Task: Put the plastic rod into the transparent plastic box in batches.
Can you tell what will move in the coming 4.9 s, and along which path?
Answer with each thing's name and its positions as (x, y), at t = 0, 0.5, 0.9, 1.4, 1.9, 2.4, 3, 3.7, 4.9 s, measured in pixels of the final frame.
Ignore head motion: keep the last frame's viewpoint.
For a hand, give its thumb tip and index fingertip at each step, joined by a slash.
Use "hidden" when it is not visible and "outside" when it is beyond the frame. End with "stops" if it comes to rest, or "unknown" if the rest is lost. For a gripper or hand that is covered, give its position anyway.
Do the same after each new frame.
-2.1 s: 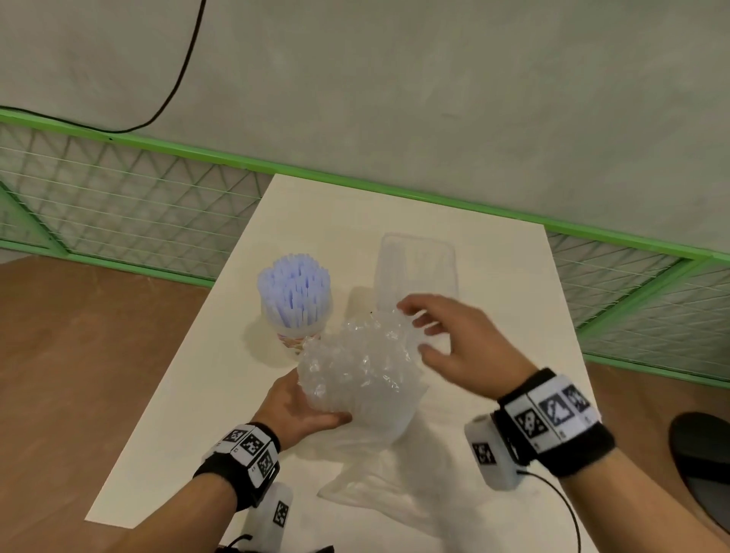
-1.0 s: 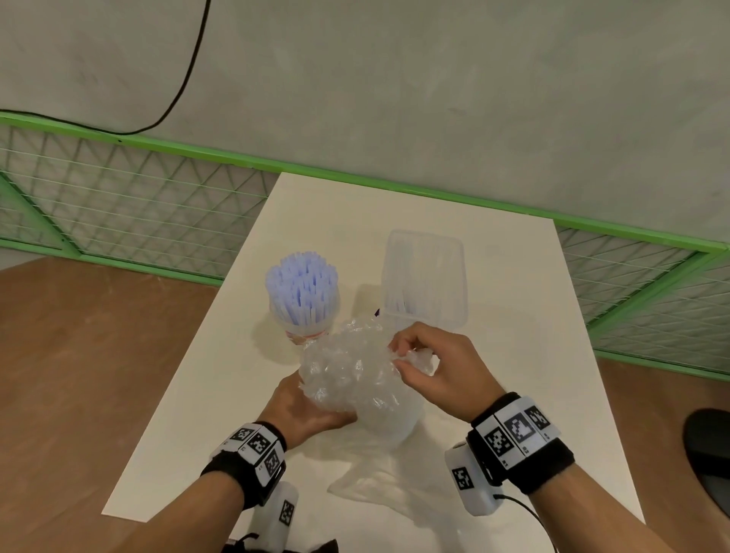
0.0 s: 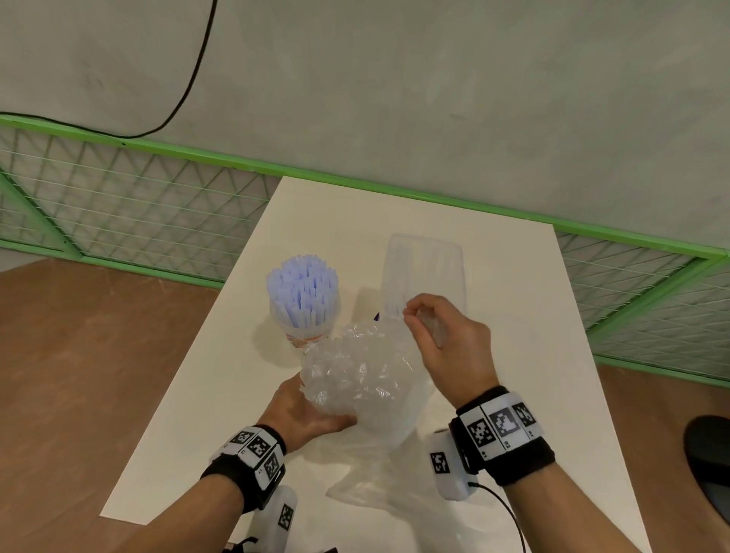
transparent plastic box: (424, 277) (424, 277) (424, 277) (424, 277) (424, 277) (407, 287) stops
small batch of clear plastic rods: (424, 336) (522, 255) hidden hidden hidden hidden hidden hidden hidden
right hand: (411, 316)/(412, 307) (570, 167)/(586, 152) (426, 251)/(431, 223) (386, 271)/(392, 232) (386, 267)/(386, 229) (388, 258)/(387, 229) (401, 245)/(396, 213) (394, 365)/(383, 332) (386, 366)/(381, 348)

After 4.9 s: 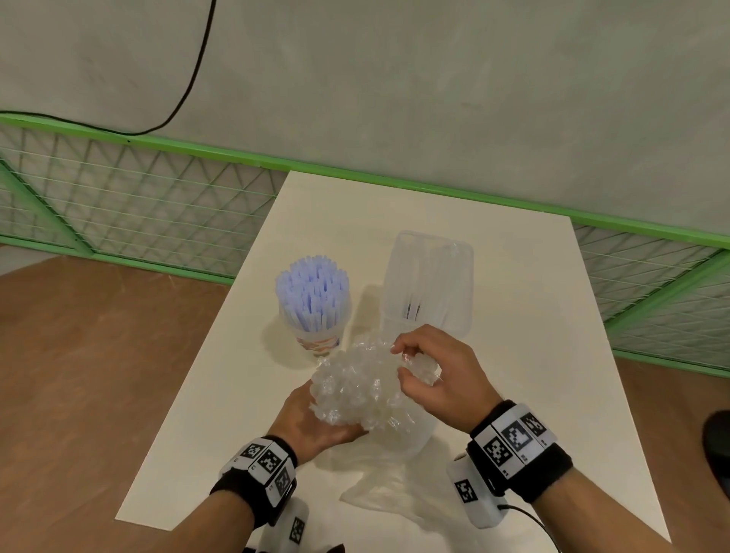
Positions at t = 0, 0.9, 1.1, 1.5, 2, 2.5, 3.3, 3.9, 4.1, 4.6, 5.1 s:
large bundle of clear plastic rods: (365, 388) (372, 385) (371, 384) (372, 385) (377, 391) (379, 389) (377, 391) (380, 401) (380, 411) (366, 383) (355, 379)
small batch of clear plastic rods: (420, 369) (432, 345) (443, 335) (544, 224) hidden hidden hidden hidden hidden hidden hidden
left hand: (371, 432)/(352, 388) (367, 428)/(351, 383) (366, 429)/(351, 384) (368, 428)/(351, 381) (368, 426)/(353, 381) (368, 422)/(354, 378) (369, 420)/(353, 381) (380, 447)/(357, 358) (388, 458)/(367, 359) (372, 435)/(355, 354) (359, 433)/(348, 363)
right hand: (400, 372)/(395, 354) (409, 334)/(419, 318) (427, 307)/(442, 293) (621, 102)/(651, 98) (416, 266)/(423, 223) (416, 278)/(407, 229) (480, 270)/(460, 258) (393, 463)/(414, 334) (389, 473)/(390, 361) (378, 432)/(376, 334) (363, 429)/(367, 332)

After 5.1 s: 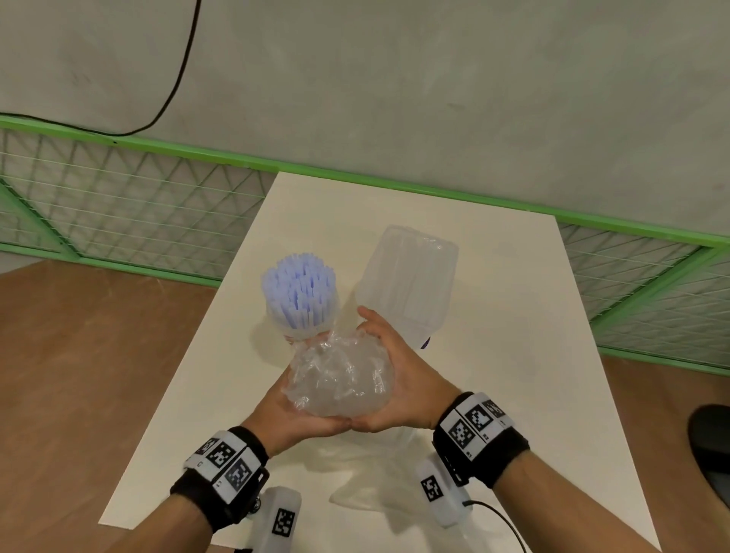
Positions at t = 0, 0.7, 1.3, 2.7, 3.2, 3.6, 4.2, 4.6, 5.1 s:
large bundle of clear plastic rods: (342, 374) (338, 369) (346, 378) (339, 367) (338, 367) (336, 367) (334, 366) (333, 364) (334, 360)
small batch of clear plastic rods: hidden hidden hidden hidden (399, 398) (398, 394) (422, 373) (469, 333) (529, 220)
left hand: (347, 428)/(335, 359) (341, 422)/(333, 349) (354, 427)/(339, 340) (359, 413)/(327, 339) (360, 411)/(329, 339) (360, 410)/(329, 341) (360, 409)/(328, 341) (353, 408)/(328, 344) (353, 405)/(329, 340)
right hand: (350, 424)/(353, 327) (342, 418)/(351, 324) (363, 436)/(371, 325) (392, 388)/(395, 355) (375, 396)/(386, 363) (387, 382)/(385, 360) (405, 354)/(412, 329) (483, 285)/(520, 251) (592, 127)/(638, 103)

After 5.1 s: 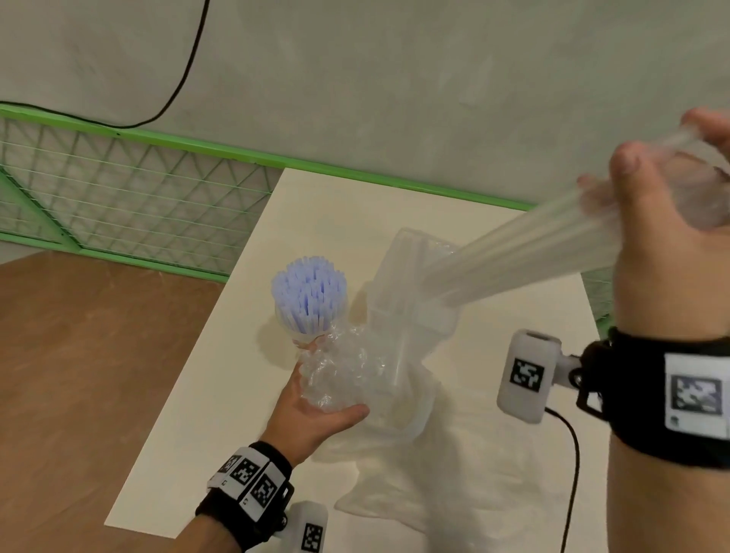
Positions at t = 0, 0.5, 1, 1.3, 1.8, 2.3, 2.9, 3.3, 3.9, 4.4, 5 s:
small batch of clear plastic rods: (559, 237) (433, 285) hidden hidden hidden hidden hidden hidden hidden hidden hidden
small batch of clear plastic rods: hidden hidden hidden hidden hidden hidden hidden hidden hidden (402, 365) (434, 347)
right hand: (636, 145)/(683, 120) (435, 242)/(434, 227) (403, 369)/(377, 347) (433, 279)/(431, 266) (422, 298)/(433, 265) (390, 310)/(378, 286) (392, 288)/(400, 231) (396, 254)/(395, 228) (379, 374)/(365, 347) (394, 357)/(383, 338) (417, 316)/(430, 280)

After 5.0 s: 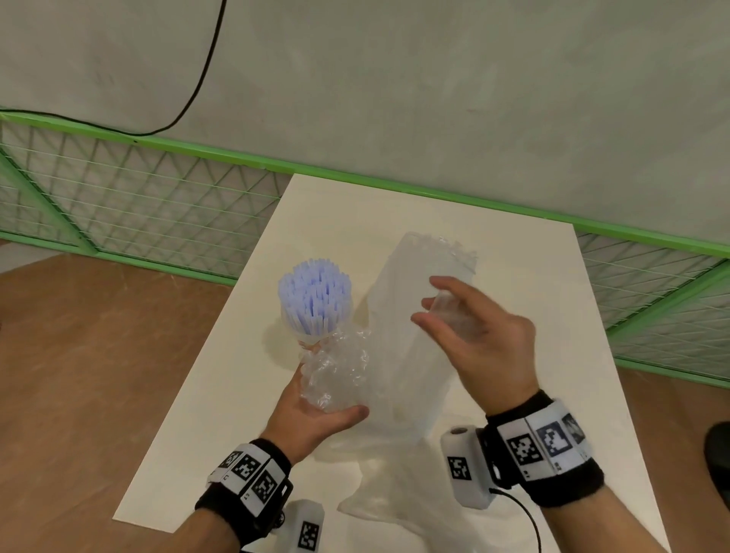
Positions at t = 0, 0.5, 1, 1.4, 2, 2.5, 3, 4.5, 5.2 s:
large bundle of clear plastic rods: (339, 371) (336, 370) (335, 371) (338, 371) (336, 372) (334, 374) (325, 377) (302, 383) (329, 375)
transparent plastic box: (416, 287) (416, 287) (416, 287) (416, 287) (411, 299) (424, 306) (457, 295) stops
small batch of clear plastic rods: (436, 348) (534, 227) hidden hidden hidden hidden hidden hidden hidden
left hand: (370, 416)/(341, 353) (363, 419)/(339, 353) (357, 415)/(342, 355) (359, 414)/(341, 356) (359, 417)/(339, 354) (356, 416)/(336, 355) (361, 420)/(332, 352) (329, 429)/(308, 372) (355, 417)/(323, 349)
right hand: (419, 317)/(432, 281) (597, 140)/(634, 115) (415, 269)/(414, 242) (397, 259)/(403, 228) (404, 288)/(403, 242) (410, 280)/(402, 248) (461, 288)/(433, 284) (376, 344)/(357, 325) (515, 252)/(523, 239)

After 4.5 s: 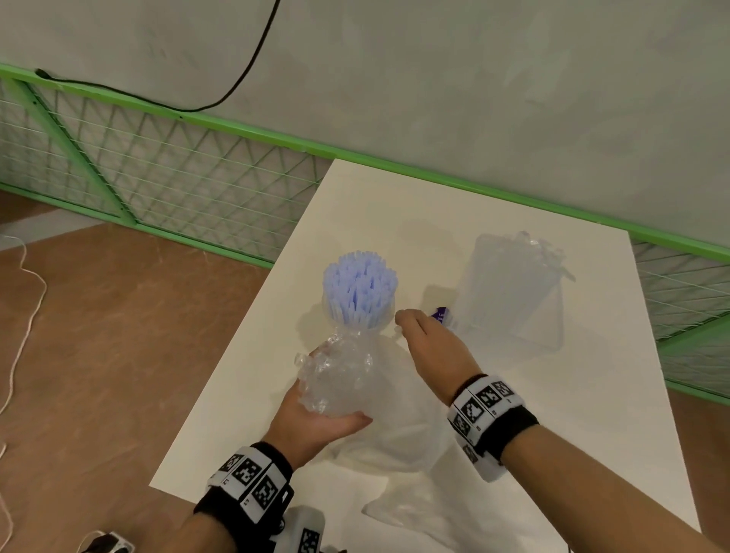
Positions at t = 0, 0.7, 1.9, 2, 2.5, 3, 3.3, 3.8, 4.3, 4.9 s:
large bundle of clear plastic rods: (340, 376) (370, 371) (382, 364) (381, 364) (379, 360) (379, 359) (379, 361) stops
transparent plastic box: (510, 298) (510, 298) (510, 298) (510, 298) (510, 298) (510, 298) (510, 298) (510, 298) (510, 298) (499, 309)
small batch of clear plastic rods: hidden hidden (440, 385) (445, 383) (464, 377) (499, 361) (688, 254) hidden hidden hidden
left hand: (365, 425)/(346, 365) (396, 418)/(364, 344) (407, 409)/(389, 348) (405, 409)/(385, 345) (406, 405)/(384, 344) (402, 406)/(383, 350) (404, 408)/(377, 349) (400, 405)/(377, 350) (399, 405)/(380, 351) (400, 411)/(384, 351)
right hand: (415, 342)/(396, 321) (581, 260)/(592, 246) (423, 382)/(423, 354) (423, 376)/(426, 355) (433, 364)/(441, 352) (489, 323)/(497, 303) outside (525, 264)/(522, 247) (472, 298)/(487, 232) (491, 248)/(481, 224)

